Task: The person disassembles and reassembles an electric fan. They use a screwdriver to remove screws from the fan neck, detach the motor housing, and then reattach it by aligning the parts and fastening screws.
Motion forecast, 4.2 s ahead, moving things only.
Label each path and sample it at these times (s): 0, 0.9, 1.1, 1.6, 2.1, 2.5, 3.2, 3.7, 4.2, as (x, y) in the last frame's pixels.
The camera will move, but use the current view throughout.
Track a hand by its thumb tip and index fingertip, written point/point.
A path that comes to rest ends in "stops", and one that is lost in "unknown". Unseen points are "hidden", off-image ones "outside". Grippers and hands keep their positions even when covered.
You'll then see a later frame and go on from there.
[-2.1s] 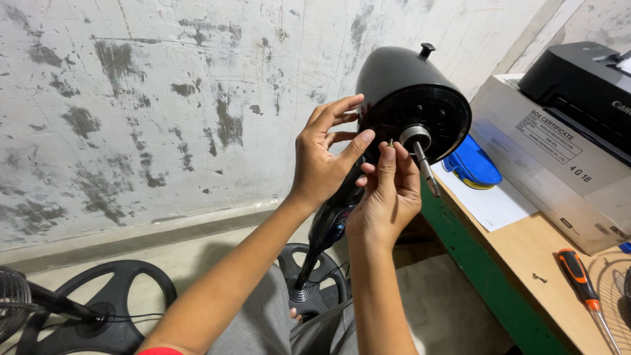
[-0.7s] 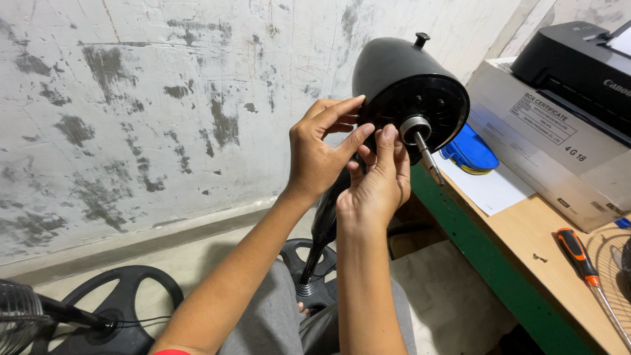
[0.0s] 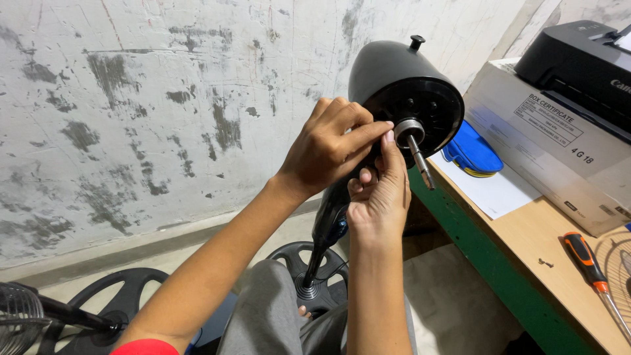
small metal screw: hidden (381, 132) (381, 132) (380, 133) (382, 153) (373, 185) (368, 191) (367, 162) (366, 137)
left hand: (374, 139)/(387, 124) (370, 138)/(370, 129) (370, 143)/(373, 132) (371, 145)/(375, 135) (368, 164)/(372, 153) (362, 196)/(362, 186) (359, 198)/(359, 194) (369, 191)/(373, 177) (365, 146)/(362, 137)
right hand: (392, 137)/(386, 151) (387, 137)/(380, 158) (386, 140)/(378, 156) (384, 143)/(378, 145) (386, 169)/(387, 163) (370, 199)/(380, 191) (369, 199)/(376, 200) (371, 185)/(383, 178) (500, 121)/(491, 115)

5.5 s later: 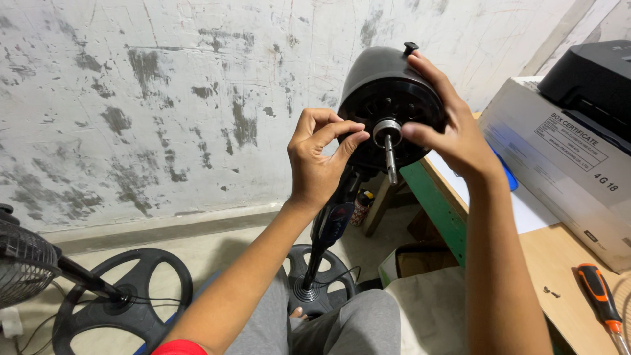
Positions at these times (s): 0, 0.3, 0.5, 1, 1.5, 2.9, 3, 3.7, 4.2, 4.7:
small metal screw: (366, 128) (362, 128) (361, 131) (359, 133) (369, 146) (365, 147) (367, 147) (362, 146) hidden hidden
left hand: (367, 136)/(360, 125) (364, 136)/(357, 127) (363, 139)/(356, 131) (362, 140)/(355, 131) (372, 154)/(364, 151) (368, 156)/(361, 148) (368, 156)/(362, 148) (363, 153)/(358, 146) (367, 150)/(360, 148) (364, 147)/(355, 146)
right hand: (404, 136)/(412, 63) (397, 148)/(415, 68) (401, 157)/(414, 68) (397, 152)/(414, 65) (400, 157)/(420, 64) (427, 134)/(442, 92) (428, 134)/(444, 95) (427, 125)/(442, 94) (425, 123)/(441, 96) (426, 116)/(437, 88)

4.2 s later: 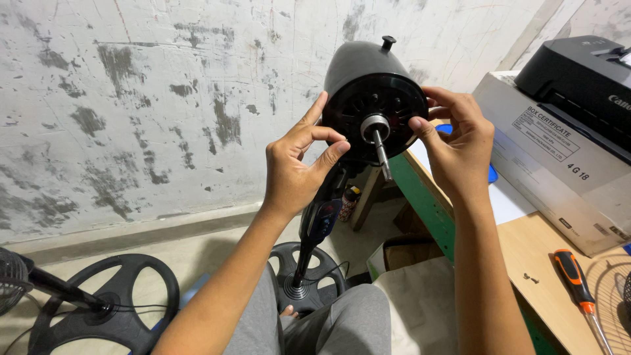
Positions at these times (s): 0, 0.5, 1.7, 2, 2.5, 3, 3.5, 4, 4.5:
black stand fan motor housing with shaft: (375, 99) (372, 95) (368, 94) (366, 94) (364, 93) (361, 92) (364, 99) (373, 101) (379, 108)
left hand: (348, 147)/(341, 145) (345, 144)/(337, 143) (341, 140)/(336, 139) (340, 137)/(333, 142) (339, 139)/(332, 141) (339, 138)/(332, 142) (331, 139)/(330, 139) (299, 132)/(308, 132) (324, 144)/(324, 149)
right hand: (406, 118)/(420, 90) (406, 110)/(416, 82) (403, 100)/(408, 73) (400, 95)/(406, 71) (387, 90)/(392, 59) (375, 91)/(367, 51) (355, 61)/(347, 55) (411, 110)/(420, 94) (414, 145)/(432, 117)

